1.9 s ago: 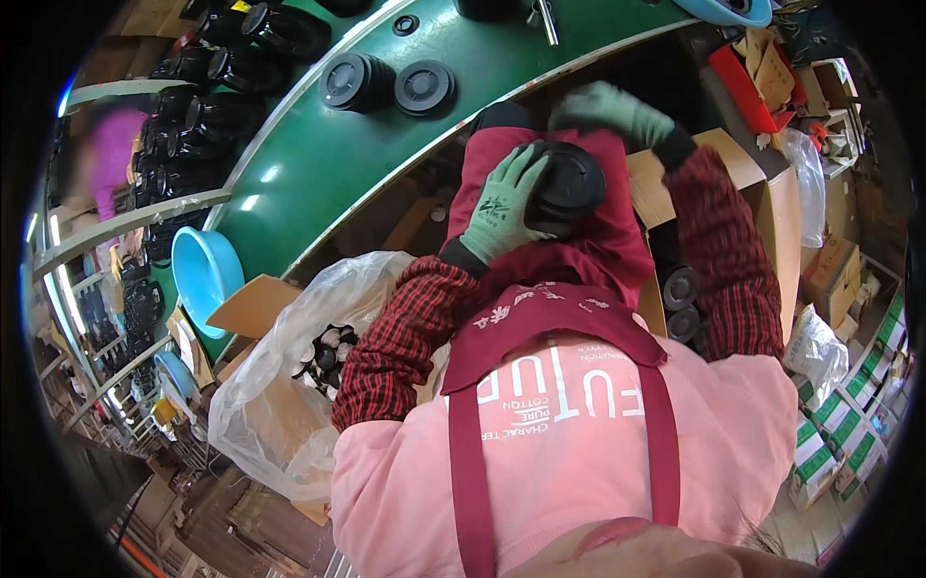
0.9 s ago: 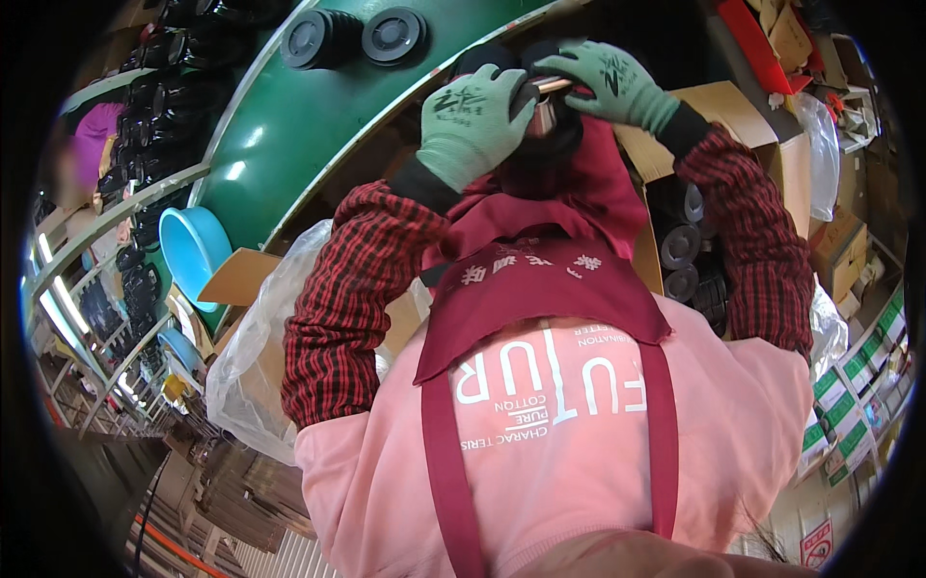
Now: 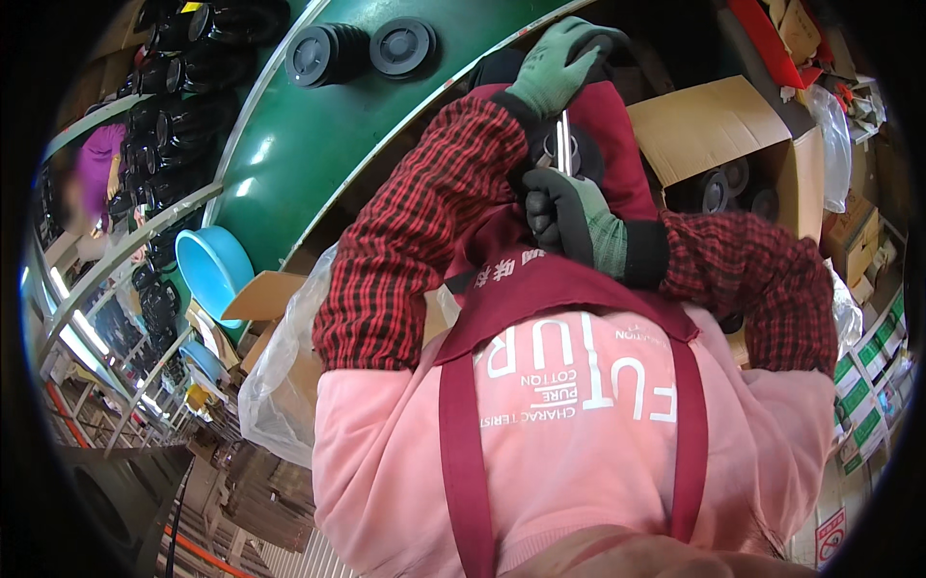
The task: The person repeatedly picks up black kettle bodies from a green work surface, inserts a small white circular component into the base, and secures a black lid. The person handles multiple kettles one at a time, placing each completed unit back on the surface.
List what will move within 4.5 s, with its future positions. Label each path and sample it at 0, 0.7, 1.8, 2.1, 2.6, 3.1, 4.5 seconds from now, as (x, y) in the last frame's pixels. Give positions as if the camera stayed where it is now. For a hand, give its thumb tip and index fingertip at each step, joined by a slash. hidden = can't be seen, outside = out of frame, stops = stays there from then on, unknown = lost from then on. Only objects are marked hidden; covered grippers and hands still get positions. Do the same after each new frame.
black kettle body: (543, 176) (543, 176) (543, 176) (545, 178) (488, 123) (457, 119) outside
round black base cap: (564, 153) (564, 153) (564, 153) (558, 141) (406, 116) (355, 140) hidden
metal T-handle wrench: (563, 142) (487, 125) (559, 118) (556, 45) outside stops
left hand: (601, 49)/(608, 33) (509, 165)/(502, 150) (532, 102)/(563, 84) (533, 168)/(524, 94) (474, 177)/(407, 133) (394, 164)/(365, 130) (385, 115)/(346, 114)
right hand: (525, 169)/(531, 196) (469, 91)/(464, 76) (577, 144)/(601, 121) outside (561, 48)/(557, 18) (564, 133)/(540, 87) outside

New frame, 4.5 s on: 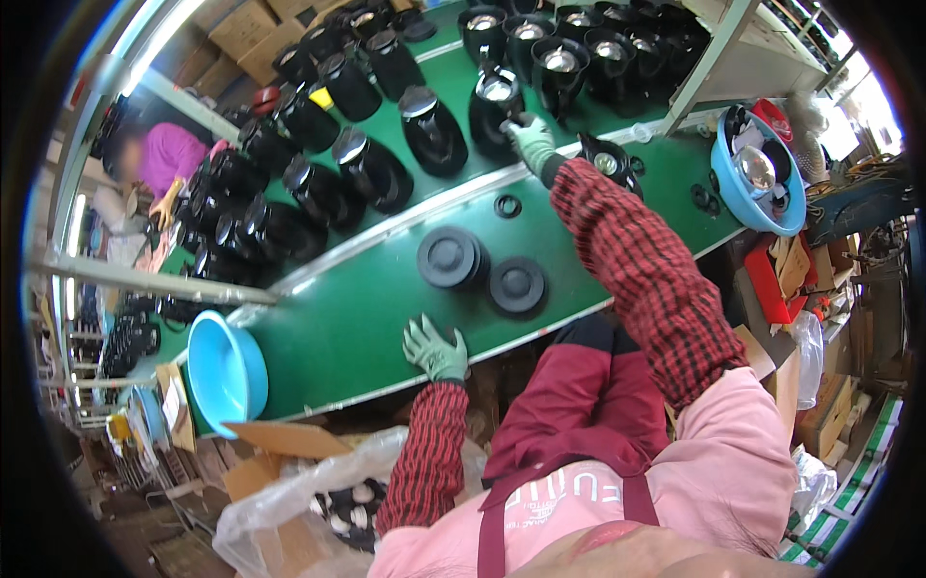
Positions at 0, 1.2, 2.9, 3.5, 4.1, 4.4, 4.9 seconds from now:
black kettle body: (496, 110) (484, 176) hidden hidden hidden hidden hidden
black kettle body: (558, 75) (551, 380) (486, 450) (472, 430) (462, 433) (512, 447) (529, 460)
round black base cap: (517, 283) (517, 283) (512, 284) (526, 382) (544, 334) (601, 441) (614, 454)
left hand: (455, 330)/(422, 314) (532, 432)/(527, 395) (487, 468)/(487, 438) (435, 457)/(434, 432) (426, 442)/(420, 414) (473, 450)/(466, 414) (481, 459)/(476, 424)
right hand: (499, 125)/(508, 120) (629, 403)/(629, 380) (496, 285)/(514, 249) (526, 396)/(508, 386) (546, 363)/(536, 291) (585, 473)/(593, 388) (629, 438)/(584, 416)

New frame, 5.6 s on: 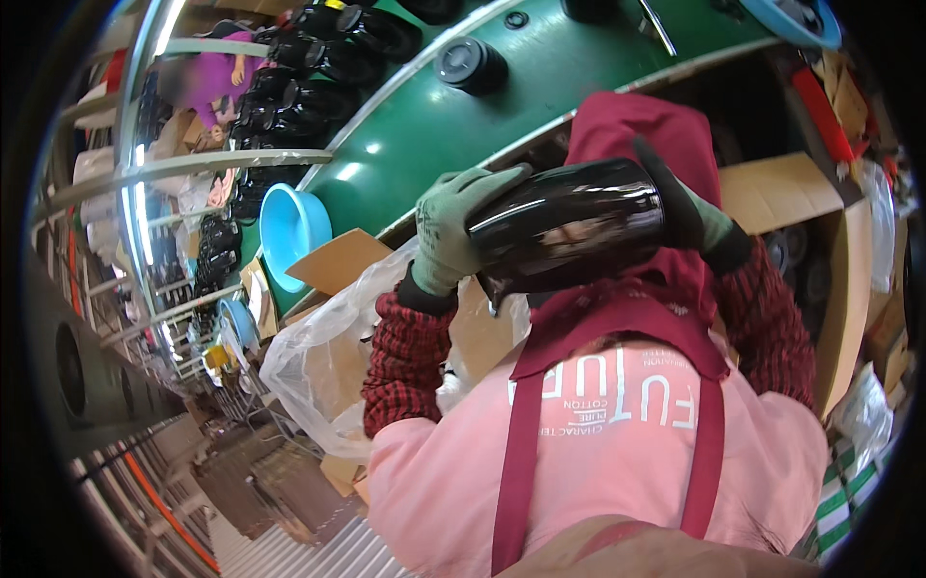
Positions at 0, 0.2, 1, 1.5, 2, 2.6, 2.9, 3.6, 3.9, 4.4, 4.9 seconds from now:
black kettle body: (564, 227) (561, 198) (575, 194) (563, 197) (568, 189) (572, 177) (581, 181) (669, 187) (637, 194) (632, 217) (623, 223)
round black base cap: (666, 202) (660, 176) (680, 168) (659, 189) (670, 161) (669, 154) (681, 168) hidden hidden hidden hidden
left hand: (521, 220)/(517, 170) (503, 203)/(499, 176) (494, 218)/(476, 181) (554, 201)/(547, 155) (504, 198)/(502, 152) (510, 208)/(499, 166) (505, 202)/(506, 169) (655, 255)/(655, 157) (607, 188)/(617, 152) (586, 188)/(603, 159) (594, 217)/(605, 193)
right hand: (642, 146)/(592, 169) (661, 173)/(631, 120) (666, 152)/(632, 112) (657, 184)/(644, 126) (654, 164)/(626, 132) (644, 122)/(609, 107) (675, 157)/(639, 114) (695, 180)/(655, 160) (636, 213)/(637, 176) (643, 229)/(653, 194) (642, 239)/(646, 198)

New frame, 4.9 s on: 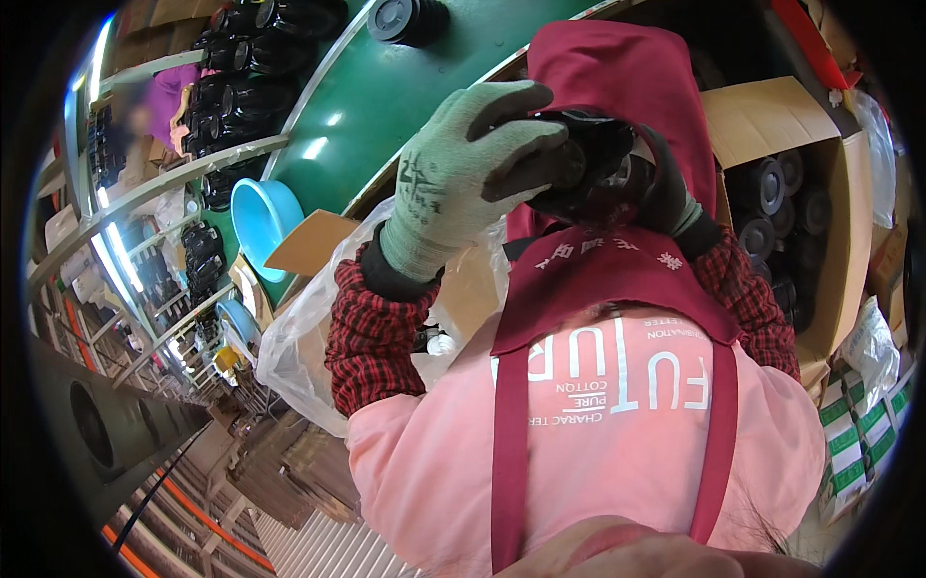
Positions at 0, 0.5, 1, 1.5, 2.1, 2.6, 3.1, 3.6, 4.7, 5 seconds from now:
black kettle body: (586, 166) (581, 170) (591, 183) (630, 170) (630, 207) (616, 154) (618, 133) (604, 143) stops
round black base cap: hidden hidden hidden hidden hidden hidden (622, 97) (597, 113) stops
metal T-handle wrench: outside outside outside outside outside outside outside outside (592, 54) (599, 116)
left hand: (548, 165)/(554, 137) (514, 157)/(537, 130) (579, 247)/(544, 168) (634, 237)/(606, 181) (624, 278)/(489, 88) (616, 234)/(556, 101) (635, 163)/(604, 76) (559, 115)/(528, 66) (598, 62)/(603, 35) (625, 32)/(616, 18)
right hand: (618, 177)/(619, 131) (627, 177)/(629, 136) (624, 179)/(630, 136) (653, 158)/(613, 158) (640, 198)/(621, 178) (694, 133)/(653, 110) (634, 72)/(616, 60) outside (600, 87)/(567, 22) (577, 61)/(571, 0)

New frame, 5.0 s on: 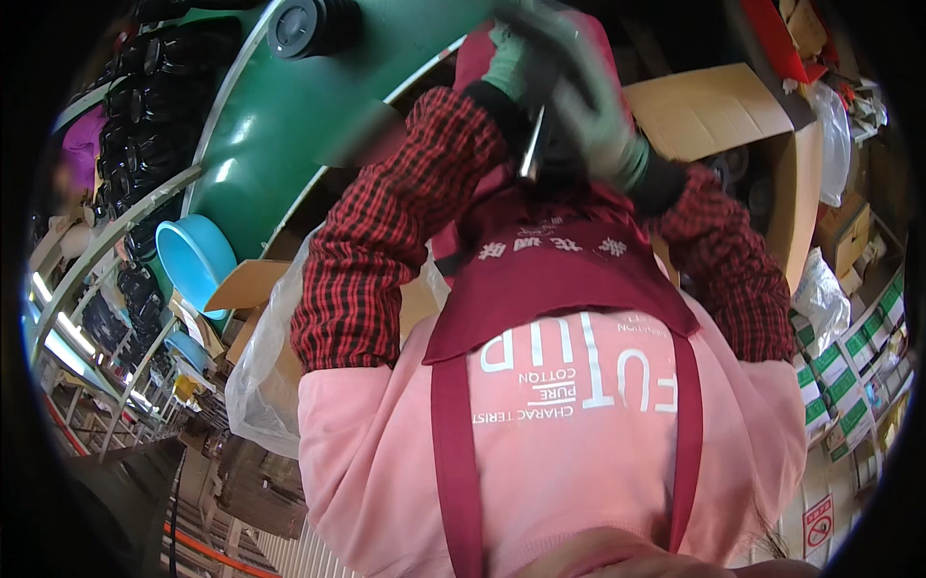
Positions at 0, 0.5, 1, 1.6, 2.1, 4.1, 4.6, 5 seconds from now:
black kettle body: (557, 162) (557, 162) (557, 162) (557, 162) (557, 162) (542, 142) (429, 117) (406, 53)
round black base cap: (537, 142) (537, 142) (537, 142) (537, 142) (537, 142) (557, 111) hidden hidden
metal T-handle wrench: (535, 130) (502, 115) (542, 105) (548, 122) (565, 130) hidden outside outside
left hand: (568, 25)/(558, 7) (499, 119)/(476, 92) (509, 121)/(531, 98) (575, 125)/(599, 130) (537, 82)/(559, 50) (554, 182)/(531, 85) (399, 89)/(458, 66) (392, 99)/(436, 80)
right hand: (520, 96)/(518, 12) (469, 60)/(472, 50) (572, 138)/(585, 138) (529, 156)/(540, 179) (585, 64)/(571, 36) outside (541, 141)/(523, 97) (514, 50)/(505, 36)

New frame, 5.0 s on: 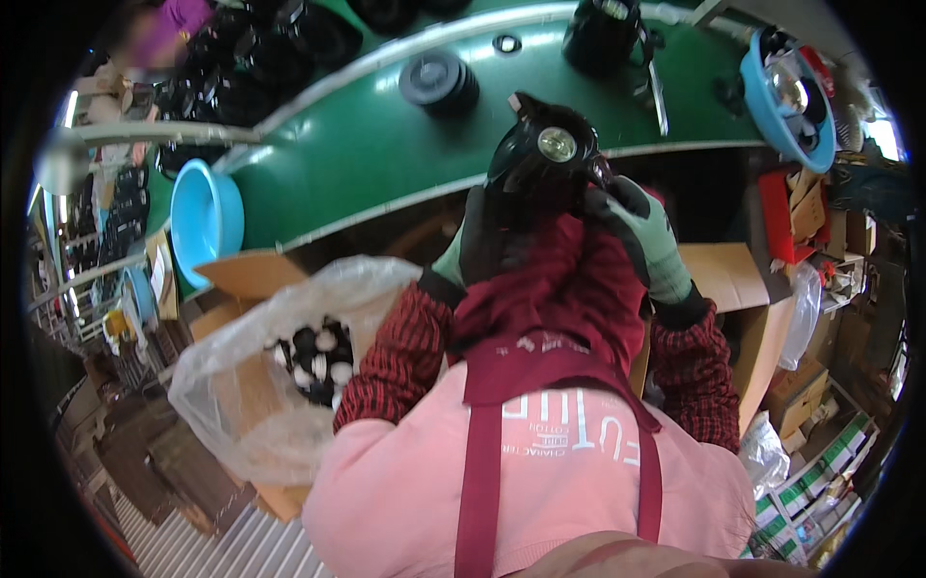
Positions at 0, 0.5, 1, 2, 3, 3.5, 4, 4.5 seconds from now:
black kettle body: (543, 166) outside stops
black kettle body: hidden outside outside (474, 257) (443, 228) (441, 266) (455, 282) (461, 280)
round black base cap: (431, 77) (431, 77) (431, 77) (431, 77) (500, 91) (501, 224) (535, 258) (530, 253)
left hand: (479, 186)/(519, 189) (435, 170)/(401, 154) (444, 172)/(412, 151) (481, 277)/(484, 251) (441, 270)/(443, 237) (429, 287)/(432, 249) (431, 295)/(435, 259) (440, 294)/(441, 265)
right hand: (599, 197)/(592, 181) outside outside (548, 283)/(529, 264) (496, 119)/(480, 58) (491, 292)/(465, 182) (516, 314)/(497, 210) (519, 266)/(508, 210)

